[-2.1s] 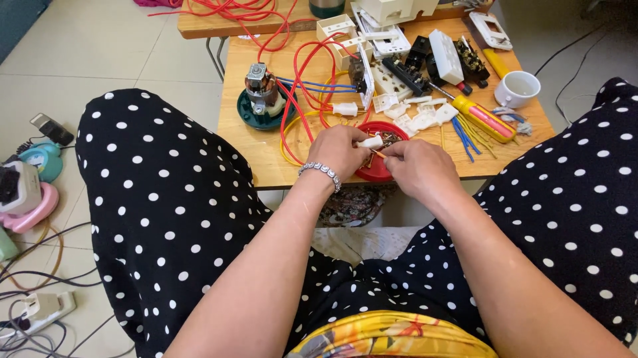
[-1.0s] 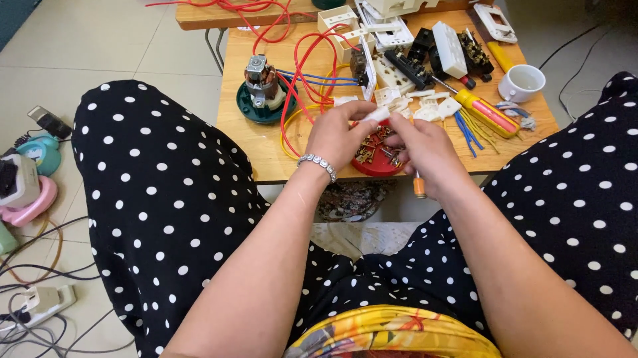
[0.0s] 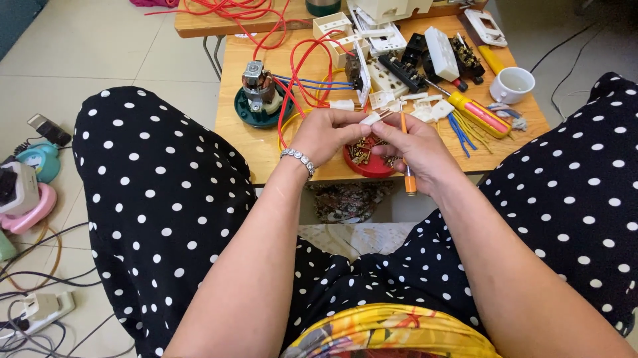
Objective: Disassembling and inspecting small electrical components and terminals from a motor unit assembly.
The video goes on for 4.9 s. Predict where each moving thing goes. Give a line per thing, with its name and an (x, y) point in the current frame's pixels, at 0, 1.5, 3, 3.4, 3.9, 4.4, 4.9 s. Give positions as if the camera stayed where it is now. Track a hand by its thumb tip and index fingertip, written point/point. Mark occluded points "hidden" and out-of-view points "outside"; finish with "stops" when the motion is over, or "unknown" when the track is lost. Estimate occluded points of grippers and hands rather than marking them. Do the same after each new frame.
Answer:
small orange screwdriver: (407, 149) (406, 178) hidden hidden hidden hidden hidden
white plastic plug housing: (371, 119) (326, 107) hidden hidden hidden hidden hidden
metal plug pin: (386, 114) (328, 94) (317, 113) (310, 117) (309, 117) (314, 114) (306, 115)
metal plug pin: (382, 109) (319, 93) hidden hidden hidden hidden hidden
left hand: (369, 132)/(364, 116) (320, 99)/(323, 98) (338, 112)/(341, 114) (336, 115)/(339, 116) (328, 120)/(329, 119) (325, 117)/(335, 115) (319, 113)/(327, 113)
right hand: (374, 125)/(380, 122) (382, 132)/(376, 116) (353, 150)/(334, 130) (350, 150)/(330, 129) (349, 152)/(330, 130) (350, 150)/(332, 125) (371, 133)/(359, 106)

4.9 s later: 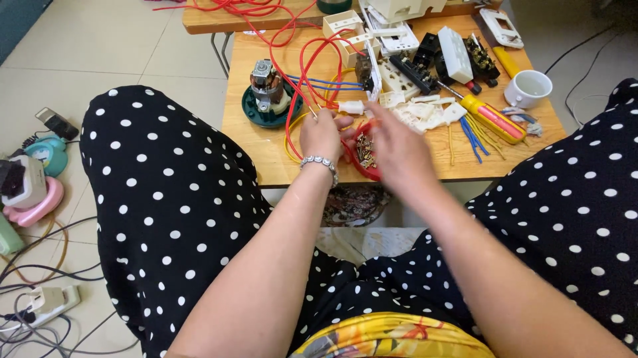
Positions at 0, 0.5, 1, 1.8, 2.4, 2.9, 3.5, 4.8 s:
small orange screwdriver: hidden hidden hidden (411, 138) (417, 122) (403, 144) (453, 153) (460, 120)
white plastic plug housing: hidden hidden hidden (378, 130) (370, 130) (372, 138) (459, 109) (433, 135)
metal plug pin: (314, 112) (337, 97) (341, 98) hidden hidden hidden (369, 116) (353, 109)
left hand: (327, 111)/(335, 111) (346, 104)/(346, 104) (348, 103)/(347, 104) (388, 141)/(388, 116) (382, 145)/(381, 108) (377, 151)/(382, 113) (374, 134)/(368, 117) (358, 126)/(351, 113)
right hand: (380, 132)/(369, 105) (399, 142)/(384, 126) (395, 142)/(387, 132) (388, 111)/(389, 122) (390, 119)/(394, 117) (372, 132)/(378, 134) (461, 109)/(473, 114) (434, 137)/(451, 132)

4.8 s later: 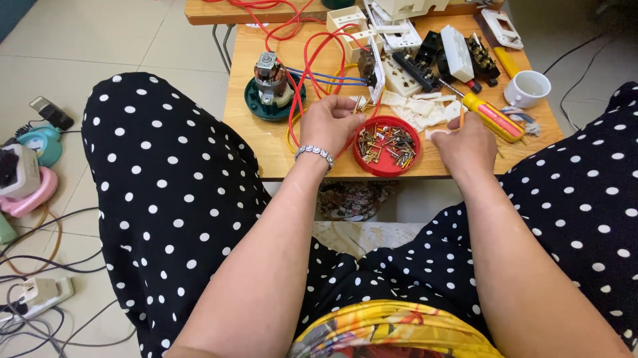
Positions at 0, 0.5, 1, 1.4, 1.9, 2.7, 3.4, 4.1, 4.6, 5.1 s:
small orange screwdriver: (462, 119) (417, 111) (407, 116) (406, 113) (406, 111) (374, 124) (379, 126) (390, 138) stops
metal plug pin: (357, 105) (355, 103) (375, 120) (376, 116) (376, 111) (347, 95) (353, 99) (360, 108) stops
metal plug pin: hidden hidden hidden hidden hidden (335, 95) (341, 99) (350, 106) stops
left hand: (361, 122)/(354, 109) (359, 115)/(359, 110) (377, 135)/(377, 123) (380, 127)/(379, 115) (378, 124)/(377, 119) (345, 101)/(343, 105) (350, 105)/(349, 110) (359, 112)/(358, 116) (359, 117)/(356, 121) (359, 117)/(357, 121)
right hand: (436, 136)/(453, 132) (411, 122)/(413, 103) (390, 120)/(395, 132) (391, 120)/(394, 130) (392, 117)/(392, 122) (380, 136)/(378, 123) (385, 137)/(380, 127) (394, 133)/(389, 131) (392, 150)/(385, 134) (392, 151)/(386, 133)

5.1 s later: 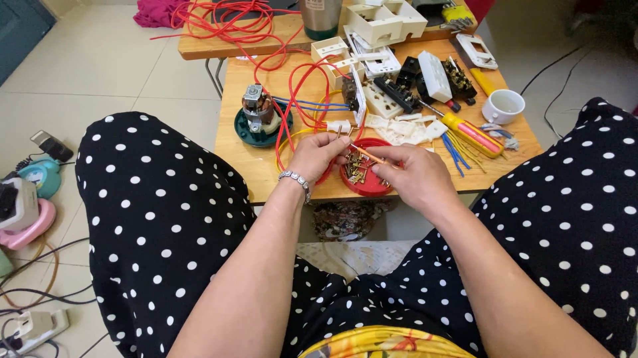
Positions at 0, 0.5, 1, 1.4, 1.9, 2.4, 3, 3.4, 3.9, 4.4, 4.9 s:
metal plug pin: (339, 130) (338, 128) (335, 128) (322, 133) (320, 132) (320, 133) (323, 135) stops
left hand: (348, 140)/(345, 143) (347, 139)/(344, 143) (347, 138)/(344, 144) (348, 134)/(342, 138) (346, 134)/(342, 134) (348, 134)/(344, 134) (352, 138)/(348, 138) (355, 141)/(351, 141) (356, 142)/(352, 142) (361, 145)/(357, 144) (348, 141)/(346, 143)
right hand: (379, 172)/(373, 155) (382, 174)/(378, 155) (381, 173)/(376, 154) (379, 171)/(375, 152) (378, 166)/(375, 157) (376, 168)/(377, 160) (378, 167)/(378, 161) (381, 165)/(374, 168) (377, 168)/(376, 168) (380, 165)/(374, 173) (393, 150)/(390, 164)

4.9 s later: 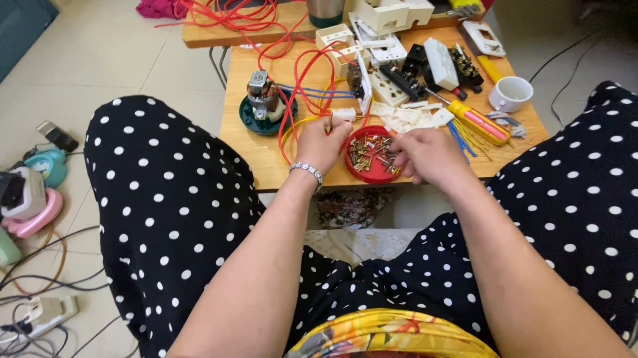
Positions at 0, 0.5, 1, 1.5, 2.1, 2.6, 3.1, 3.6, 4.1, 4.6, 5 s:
small orange screwdriver: hidden hidden hidden (390, 132) (403, 125) (404, 124) (399, 126) (368, 139) (366, 142) (382, 164) (384, 165)
metal plug pin: (330, 122) (343, 136) (345, 138) (353, 139) (357, 141) (371, 131) (368, 132) (349, 114) (351, 118) stops
left hand: (352, 130)/(349, 132) (356, 149)/(353, 145) (354, 160)/(349, 140) (362, 161)/(362, 136) (374, 159)/(366, 145) (363, 130)/(365, 135) (367, 139)/(367, 134) (346, 122)/(344, 120) (348, 125)/(347, 124) (348, 126)/(346, 124) (350, 129)/(349, 126)
right hand: (398, 138)/(394, 152) (395, 144)/(392, 156) (395, 144)/(391, 156) (369, 137)/(371, 138) (380, 131)/(378, 132) (384, 130)/(381, 129) (378, 132)/(376, 131) (374, 152)/(369, 136) stops

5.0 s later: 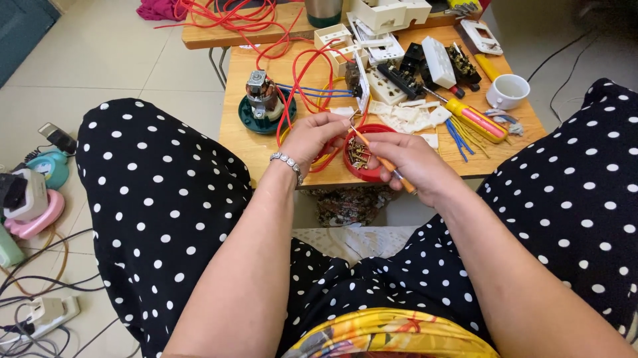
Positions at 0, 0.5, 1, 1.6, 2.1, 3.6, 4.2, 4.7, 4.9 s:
small orange screwdriver: (384, 161) (368, 141) (367, 140) (374, 142) (377, 143) (371, 141) stops
metal plug pin: (352, 118) (351, 116) (352, 115) (351, 111) (355, 117) (364, 121) stops
left hand: (349, 126)/(348, 123) (346, 129)/(345, 126) (346, 125)/(344, 123) (347, 121)/(344, 119) (349, 123)/(347, 121) (361, 132)/(359, 128) stops
right hand: (373, 146)/(368, 138) (380, 150)/(366, 136) (377, 152)/(363, 133) (373, 156)/(369, 134) (376, 153)/(377, 143) (376, 152)/(373, 154) (377, 150)/(373, 162) stops

